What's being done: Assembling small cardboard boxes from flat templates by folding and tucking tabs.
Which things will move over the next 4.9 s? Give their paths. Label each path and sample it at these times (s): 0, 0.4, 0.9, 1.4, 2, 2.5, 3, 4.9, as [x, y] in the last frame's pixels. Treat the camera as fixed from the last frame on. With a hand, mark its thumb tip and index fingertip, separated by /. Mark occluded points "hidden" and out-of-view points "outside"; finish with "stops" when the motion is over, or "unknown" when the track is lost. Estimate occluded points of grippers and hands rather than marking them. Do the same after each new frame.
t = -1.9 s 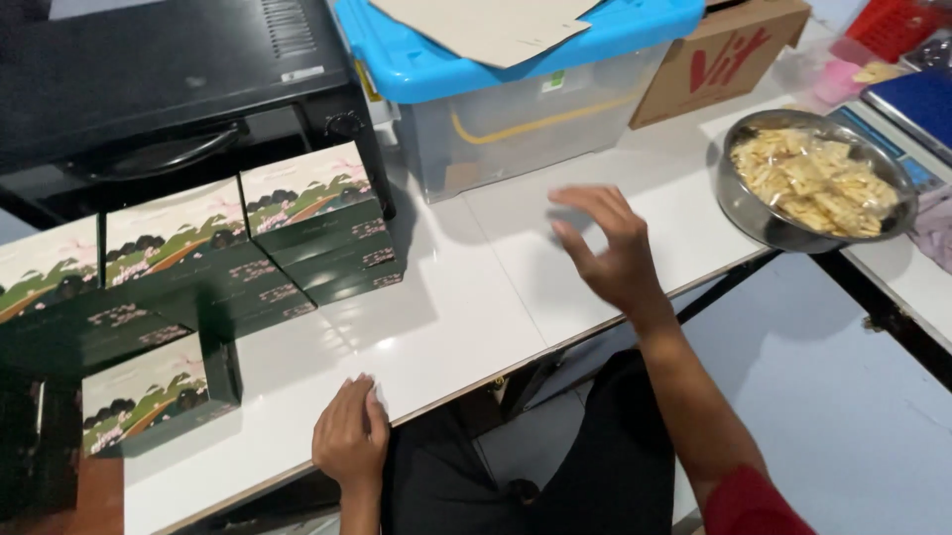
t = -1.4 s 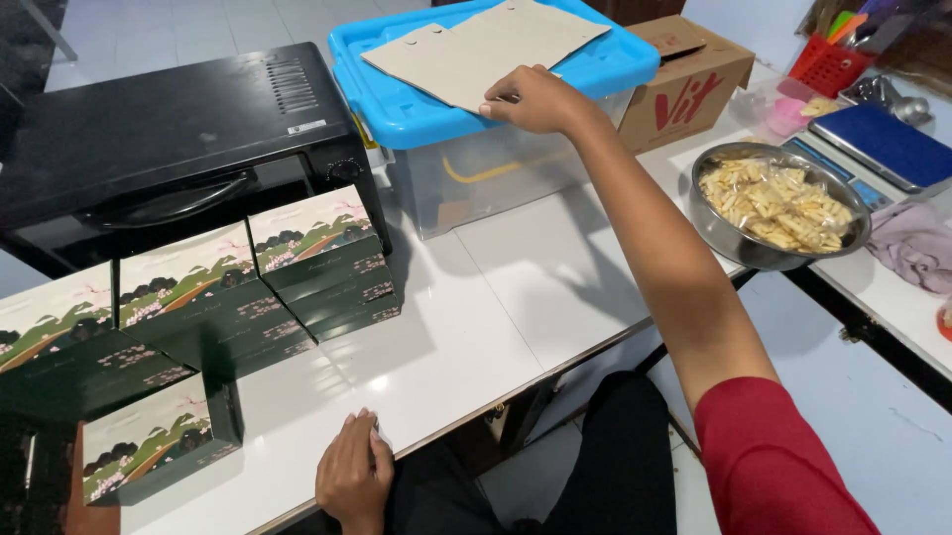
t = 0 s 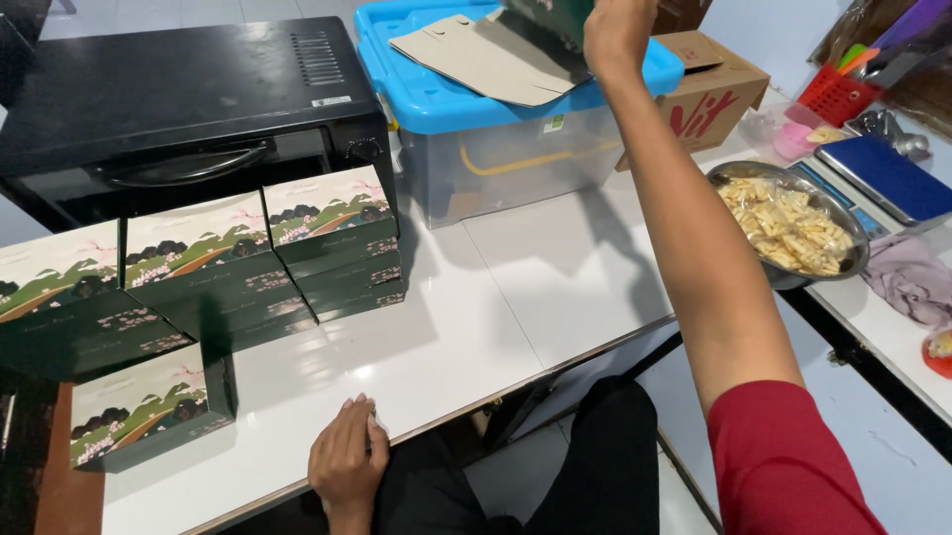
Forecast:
green floral cardboard box template: hidden hidden [670, 235] [601, 355] [689, 241] [573, 319] [553, 312] [549, 313]
left hand: [363, 416]/[370, 402] [363, 415]/[370, 402] [427, 418]/[400, 388] [543, 378]/[528, 350] [542, 410]/[536, 371] [518, 415]/[528, 373] [500, 363]/[505, 345] [537, 407]/[533, 357]

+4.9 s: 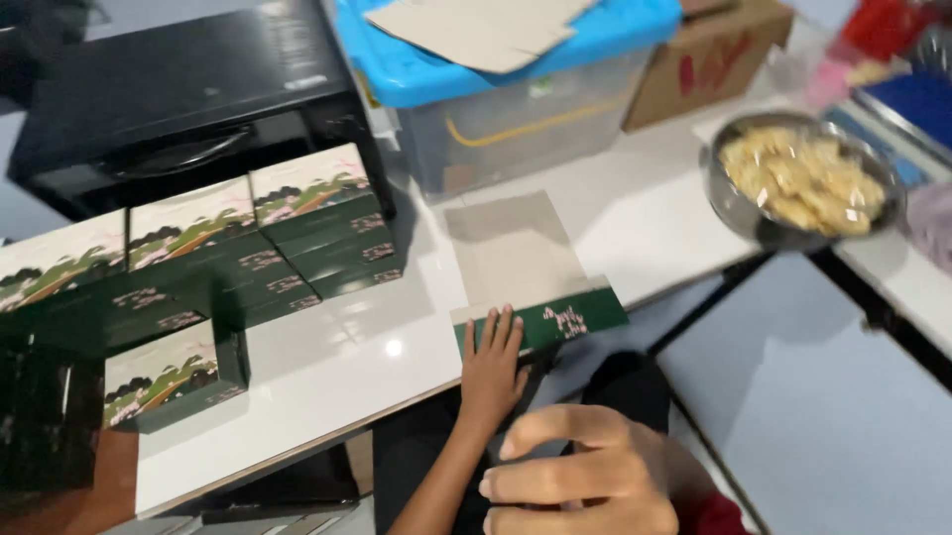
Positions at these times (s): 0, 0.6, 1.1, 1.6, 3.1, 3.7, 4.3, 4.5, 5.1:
left hand: [527, 368]/[520, 319] [518, 356]/[509, 314] [516, 353]/[514, 318] [523, 347]/[513, 319] [474, 318]/[442, 278] [500, 314]/[484, 289] [483, 310]/[462, 280] [489, 322]/[468, 291] [507, 366]/[485, 311]
right hand: outside/[492, 525] outside outside outside [576, 307]/[578, 276] [538, 296]/[538, 267] [495, 308]/[498, 275] [500, 314]/[492, 279] [497, 320]/[495, 285]

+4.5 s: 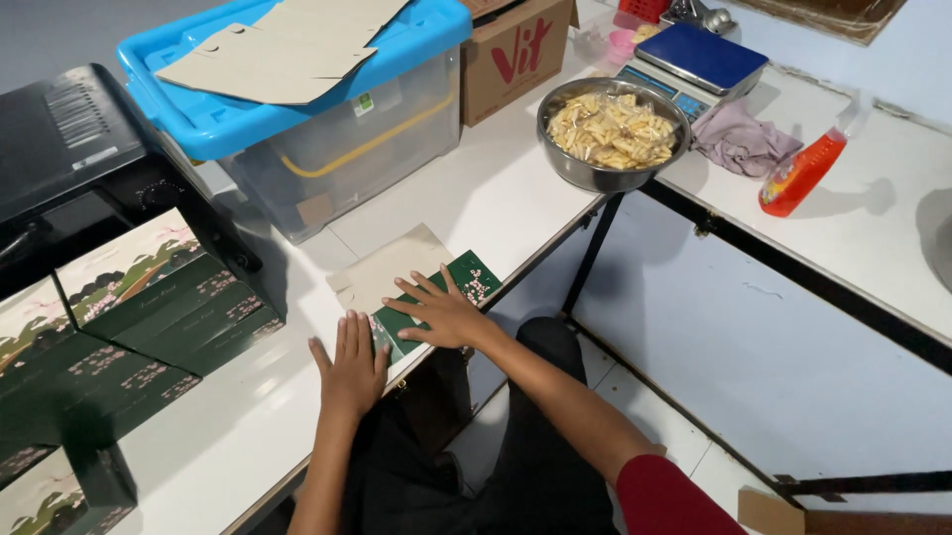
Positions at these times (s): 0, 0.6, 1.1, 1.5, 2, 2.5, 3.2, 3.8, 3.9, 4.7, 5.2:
green floral cardboard box template: [409, 291] [407, 290] [421, 292] [416, 317] [431, 305] [422, 280] [421, 264] [419, 276] stops
left hand: [389, 345]/[365, 321] [419, 381]/[381, 336] [389, 354]/[392, 318] [433, 406]/[432, 376] [420, 385]/[431, 364] [428, 367]/[430, 358] [431, 365]/[435, 321] [397, 336]/[386, 316] [391, 319]/[376, 301] [400, 315]/[396, 291] [398, 321]/[396, 298]
right hand: [395, 334]/[381, 302] [395, 341]/[386, 307] [434, 337]/[441, 330] [467, 303]/[453, 302] [454, 272]/[443, 243] [446, 247]/[427, 215] [469, 334]/[455, 323] [482, 305]/[495, 282] [474, 290]/[490, 255] [437, 309]/[445, 275] [440, 316]/[447, 278]

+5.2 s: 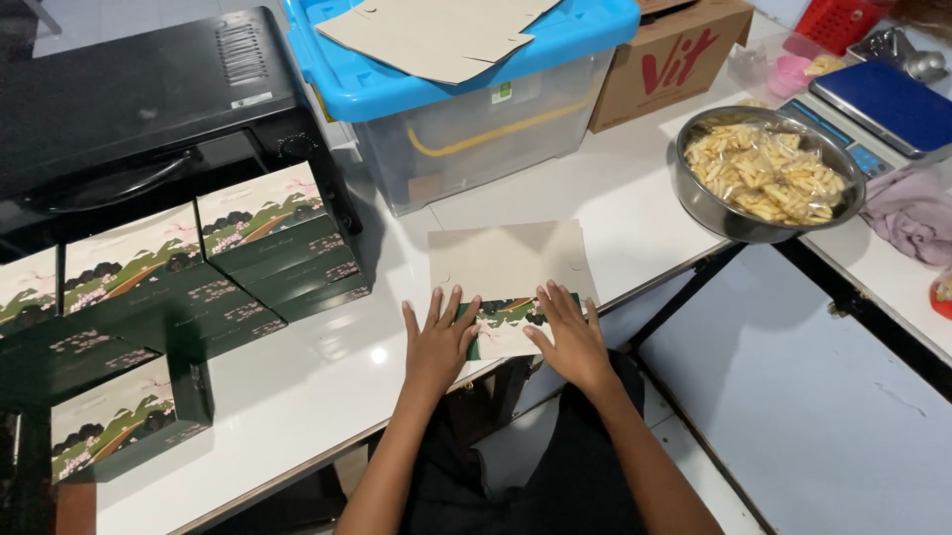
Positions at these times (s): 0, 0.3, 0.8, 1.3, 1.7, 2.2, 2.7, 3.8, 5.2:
green floral cardboard box template: [510, 285] [529, 292] [534, 298] [519, 305] [515, 299] [534, 287] [541, 279] [527, 281] [538, 281]
left hand: [479, 325]/[481, 299] [475, 305]/[477, 281] [497, 346]/[471, 304] [416, 343]/[405, 309] [477, 401]/[468, 375] [475, 370]/[466, 345] [454, 346]/[460, 328] [477, 374]/[468, 353] [518, 378]/[515, 329]
right hand: [521, 330]/[537, 291] [499, 359]/[537, 311] [522, 391]/[558, 312] [458, 406]/[451, 375] [512, 403]/[499, 344] [529, 354]/[534, 312] [474, 369]/[483, 315] [489, 343]/[492, 323] [550, 337]/[537, 327]

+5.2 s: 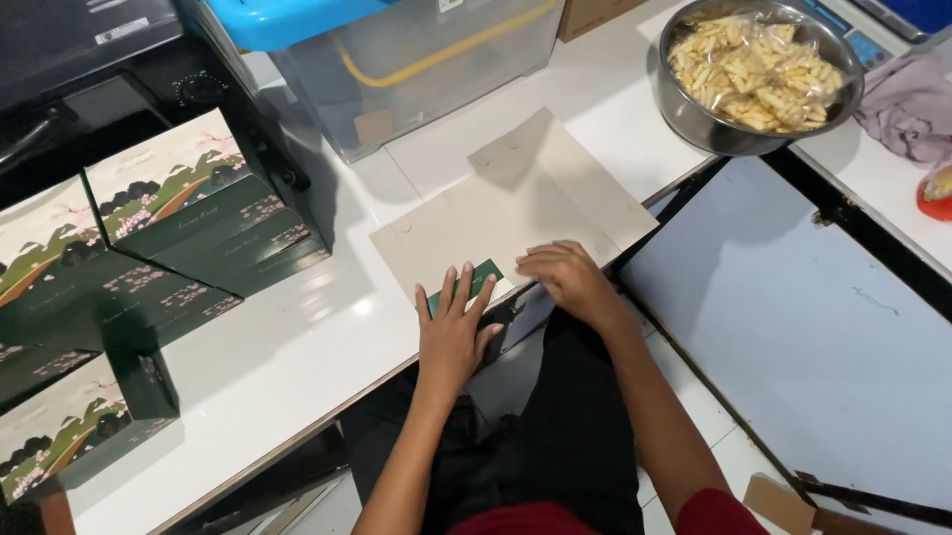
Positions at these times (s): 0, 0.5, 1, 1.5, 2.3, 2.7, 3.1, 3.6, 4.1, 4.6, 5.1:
green floral cardboard box template: [513, 220] [513, 218] [509, 217] [508, 218] [491, 220] [488, 237] [475, 245] [468, 248] [468, 249] [467, 246] [467, 237]
left hand: [500, 326]/[492, 275] [511, 305]/[499, 266] [506, 306]/[501, 260] [503, 310]/[498, 264] [520, 294]/[500, 264] [535, 265]/[530, 230] [509, 279]/[512, 254] [514, 271]/[515, 240] [517, 272]/[515, 241] [519, 261]/[511, 238] [510, 243]/[510, 221]
right hand: [531, 279]/[516, 269] [518, 269]/[503, 262] [537, 279]/[517, 251] [564, 296]/[526, 248] [524, 250]/[519, 227] [540, 277]/[535, 244] [557, 261]/[554, 223] [530, 278]/[549, 235] [523, 291]/[521, 253] [525, 269]/[533, 230] [513, 225]/[521, 190]

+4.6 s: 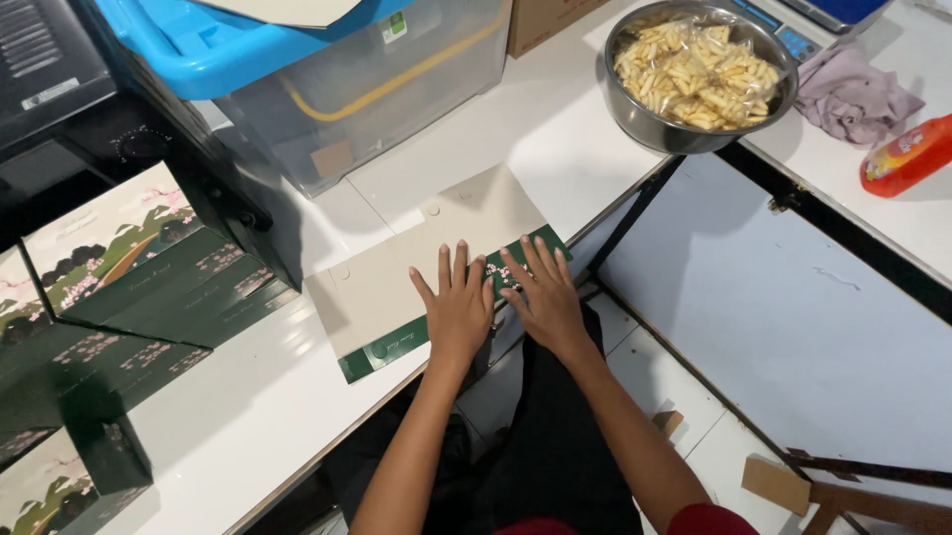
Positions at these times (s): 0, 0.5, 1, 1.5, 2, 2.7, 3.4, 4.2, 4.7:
green floral cardboard box template: [439, 272] [438, 263] [437, 258] [441, 255] [464, 243] [471, 210] [475, 214] [480, 214] [480, 206]
left hand: [491, 281]/[482, 259] [481, 265]/[478, 242] [441, 346]/[405, 307] [415, 340]/[406, 304] [405, 311]/[384, 277] [374, 246]/[374, 213] [386, 236]/[367, 207] [435, 224]/[437, 211] [496, 245]/[438, 208]
right hand: [499, 288]/[503, 249] [482, 246]/[487, 209] [493, 231]/[488, 212] [453, 283]/[463, 231] [482, 252]/[491, 205] [487, 216]/[501, 177] [491, 217]/[504, 178] stops

